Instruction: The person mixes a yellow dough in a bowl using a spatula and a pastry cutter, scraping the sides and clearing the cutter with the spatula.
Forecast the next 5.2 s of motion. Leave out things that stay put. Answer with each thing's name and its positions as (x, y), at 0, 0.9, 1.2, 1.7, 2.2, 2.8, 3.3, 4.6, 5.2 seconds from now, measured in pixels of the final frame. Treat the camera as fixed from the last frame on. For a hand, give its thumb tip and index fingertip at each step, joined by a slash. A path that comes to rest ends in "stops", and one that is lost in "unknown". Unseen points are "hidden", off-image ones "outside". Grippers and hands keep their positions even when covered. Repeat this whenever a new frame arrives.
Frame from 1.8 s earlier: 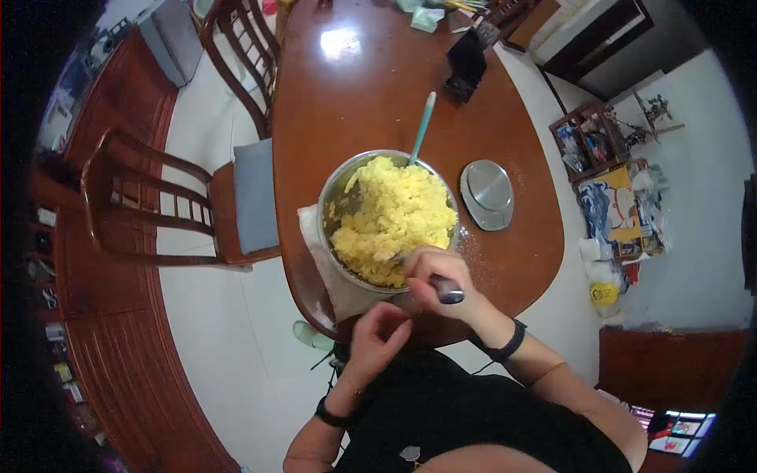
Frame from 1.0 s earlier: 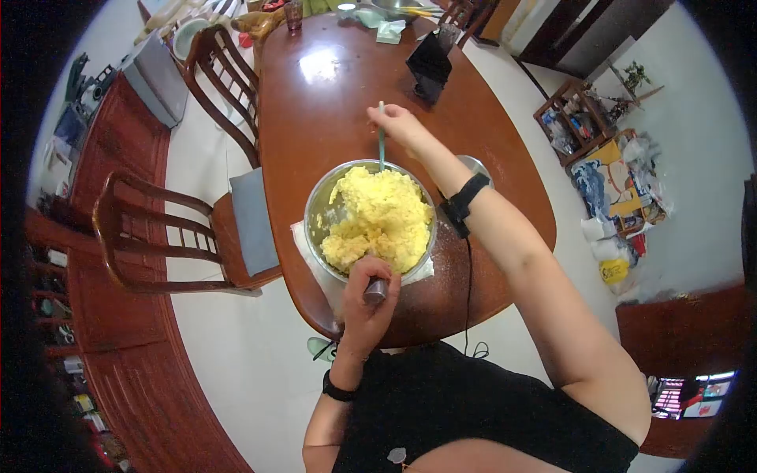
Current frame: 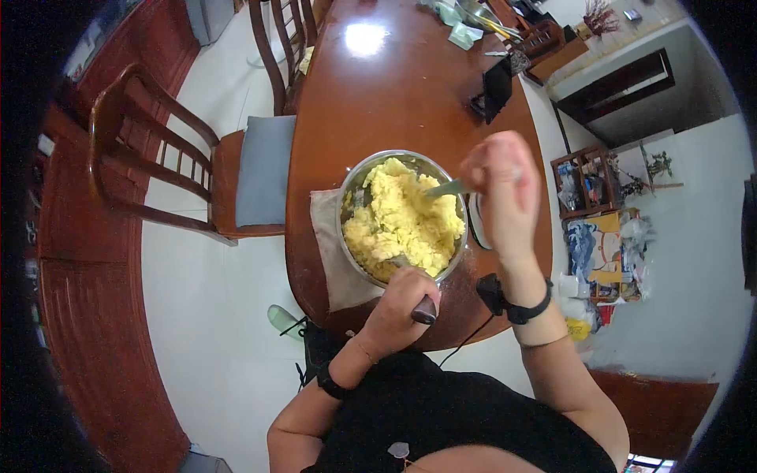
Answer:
teal silicone spatula: (447, 188) (441, 177) (407, 178) (427, 226) (472, 209) (426, 239) (430, 252) (436, 214) (489, 261)
steel-handled pastry cutter: (408, 277) (394, 288) (397, 291) (394, 296) (392, 284) (387, 260) (390, 267) (393, 277) (411, 212)
yellow dough: (405, 221) (401, 223) (402, 226) (401, 226) (407, 226) (411, 225) (429, 232) (433, 239) (461, 251)
left hand: (433, 304)/(433, 298) (418, 310)/(413, 303) (421, 316)/(418, 311) (416, 318)/(411, 313) (409, 301)/(405, 294) (397, 273)/(386, 264) (395, 276)/(383, 273) (402, 283)/(386, 279) (421, 188)/(410, 185)
right hand: (499, 146)/(479, 156) (473, 177)/(469, 170) (434, 172)/(430, 167) (474, 244)/(472, 236) (522, 239)/(518, 232) (451, 298)/(447, 268) (473, 298)/(459, 271) (465, 239)/(450, 225) (532, 292)/(521, 277)

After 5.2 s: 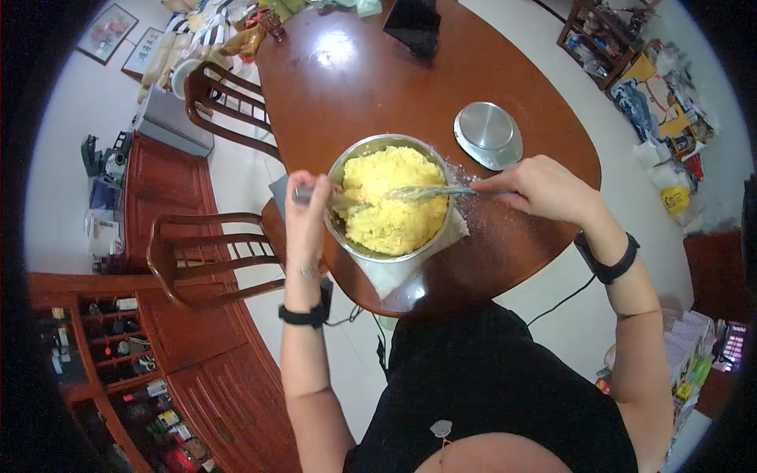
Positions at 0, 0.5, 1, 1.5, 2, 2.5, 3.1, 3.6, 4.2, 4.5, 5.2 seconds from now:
teal silicone spatula: (442, 190) (420, 208) (448, 212) (454, 194) (396, 185) (401, 183) (451, 211) (401, 241) (405, 221) (414, 197) (414, 179)
steel-handled pastry cutter: (331, 199) (341, 154) (327, 151) (304, 176) (321, 229) (329, 226) (314, 211) (308, 205) (292, 189) (273, 199) (294, 199)
left hand: (322, 179)/(319, 182) (329, 112)/(328, 120) (311, 109)/(305, 110) (250, 142)/(256, 137) (300, 227)/(290, 216) (308, 218)/(296, 213) (272, 193)/(266, 186) (272, 189)/(267, 185) (250, 183)/(252, 166) (220, 204)/(217, 184) (269, 186)/(260, 177)
right hand: (507, 197)/(482, 187) (492, 208)/(451, 204) (511, 224)/(489, 212) (500, 200)/(483, 191) (430, 197)/(424, 193) (434, 187)/(420, 182) (497, 198)/(476, 193) (426, 241)/(417, 237) (439, 223)/(430, 216) (450, 192)/(447, 188) (449, 177)/(446, 176)

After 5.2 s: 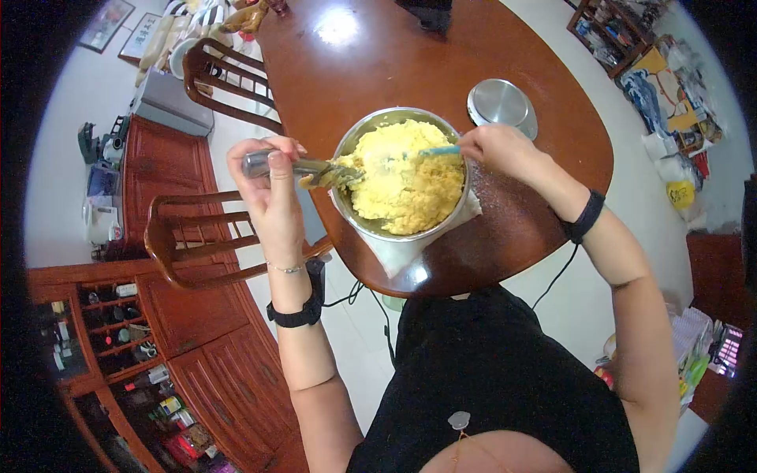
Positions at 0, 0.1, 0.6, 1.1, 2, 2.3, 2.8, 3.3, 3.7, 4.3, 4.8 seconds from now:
teal silicone spatula: (431, 153) (435, 145) (431, 148) (440, 156) (435, 206) (408, 205) (451, 185) (417, 210) (417, 196) (418, 156) (430, 144)
steel-handled pastry cutter: (307, 168) (306, 170) (317, 180) (306, 186) (319, 167) (323, 167) (318, 180) (333, 177) (330, 178) (312, 169) (311, 186)
left hand: (280, 153)/(268, 143) (271, 159)/(259, 148) (277, 177)/(267, 164) (256, 185)/(249, 169) (306, 152)/(291, 144) (311, 150)/(295, 143) (290, 164)/(278, 151) (313, 163)/(305, 155) (306, 162)/(301, 154) (271, 154)/(268, 143) (281, 174)/(264, 161)
right hand: (467, 152)/(464, 151) (473, 145)/(469, 143) (459, 143)/(461, 147) (477, 148)/(476, 146) (473, 187)/(453, 193) (443, 197)/(422, 198) (492, 156)/(468, 158) (437, 213)/(428, 210) (455, 185)/(447, 183) (451, 143)/(450, 136) (469, 130)/(472, 127)

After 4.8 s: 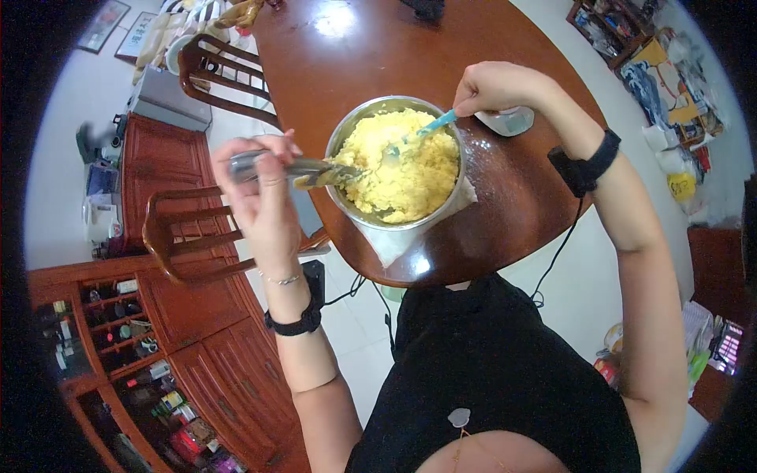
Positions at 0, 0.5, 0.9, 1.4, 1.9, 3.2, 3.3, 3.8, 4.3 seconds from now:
teal silicone spatula: (426, 130) (413, 135) (428, 137) (443, 163) (444, 147) (413, 225) stops
steel-handled pastry cutter: (302, 168) (332, 162) (346, 171) (355, 174) (353, 180) (363, 157) (357, 147) (410, 117) (393, 193)
steel mixing bowl: (395, 163) (395, 163) (395, 163) (395, 163) (395, 163) (395, 163) (395, 163) (396, 162) (416, 178)
yellow dough: (399, 166) (401, 165) (404, 168) (407, 174) (406, 174) (377, 185) (372, 185) (373, 173) (402, 213)
left hand: (271, 156)/(255, 144) (315, 140)/(304, 135) (341, 151)/(330, 145) (353, 155)/(346, 150) (357, 165)/(349, 158) (303, 159)/(314, 160) (309, 158)/(326, 159) (300, 168)/(344, 152) (363, 252)/(391, 220)
right hand: (464, 114)/(468, 112) (446, 124)/(451, 120) (463, 123)/(465, 117) (457, 138)/(457, 138) (433, 129)/(427, 113) (337, 125)/(352, 134) (333, 105)/(352, 121) (414, 79)/(426, 94) (393, 211)/(370, 178)

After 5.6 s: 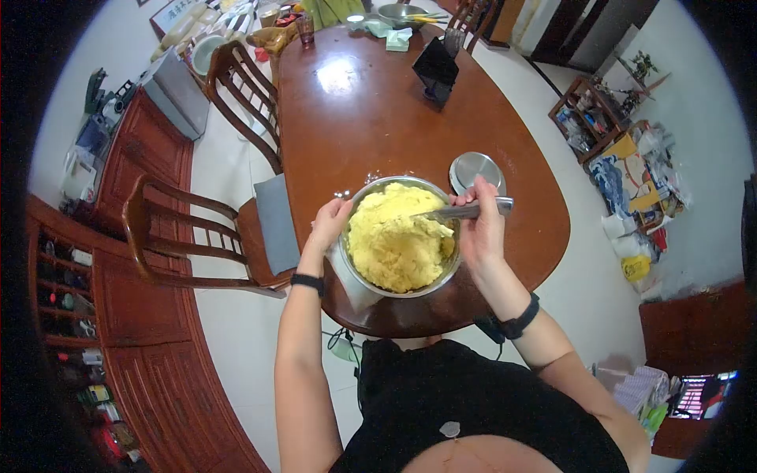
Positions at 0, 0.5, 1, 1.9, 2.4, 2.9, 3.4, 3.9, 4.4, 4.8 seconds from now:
steel-handled pastry cutter: (455, 212) (404, 167) (352, 179) (420, 201) (381, 199) (433, 210) (347, 188) (357, 194) (386, 208) (377, 197)
steel mixing bowl: (401, 236) (388, 236) stops
yellow dough: (399, 238) (376, 249) (373, 241) (358, 251) (372, 252) (361, 250) (355, 250) (369, 243) (347, 236) (329, 237)
left hand: (350, 203)/(348, 215) (325, 252)/(335, 255) (322, 251)/(329, 242) (325, 254)/(327, 250) (324, 257)/(329, 255) stops
right hand: (481, 179)/(479, 190) (438, 104)/(444, 127) (338, 134)/(350, 144) (471, 139)/(480, 167) (383, 152)/(394, 166) (464, 153)/(474, 179) (340, 151)/(354, 164) (344, 150)/(354, 154) (384, 162)/(402, 174) (397, 132)/(414, 152)

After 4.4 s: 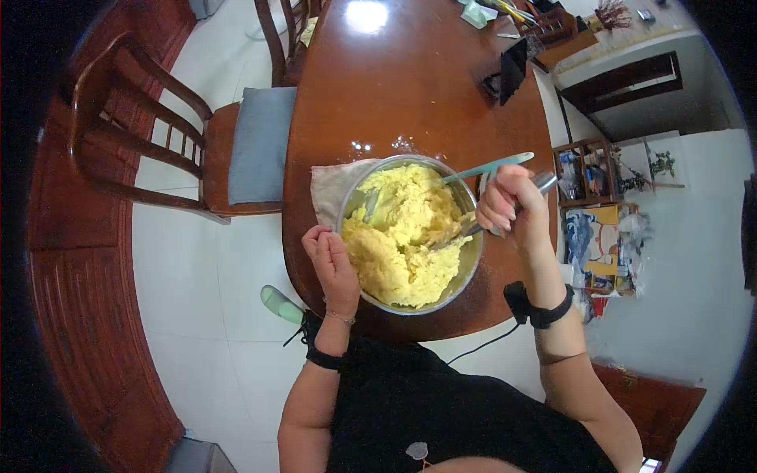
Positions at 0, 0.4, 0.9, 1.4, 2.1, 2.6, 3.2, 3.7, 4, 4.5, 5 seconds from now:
steel-handled pastry cutter: (475, 228) (506, 232) (394, 260) (416, 251) (472, 200) (427, 166) (442, 211) (440, 191) (401, 211) (462, 199) (441, 238)
yellow dough: (403, 236) (400, 244) (388, 241) (388, 248) (392, 247) (396, 243) (392, 246) (390, 256) (398, 259) (386, 255) (387, 244)
right hand: (502, 172)/(517, 201) (593, 188)/(590, 219) (422, 313)/(439, 305) (401, 279)/(418, 284) (569, 180)/(542, 204) (468, 106)/(469, 130) (487, 142)/(503, 173) (521, 125)/(524, 164) (420, 153)/(442, 178) (547, 148)/(552, 184) (492, 191)/(500, 222)

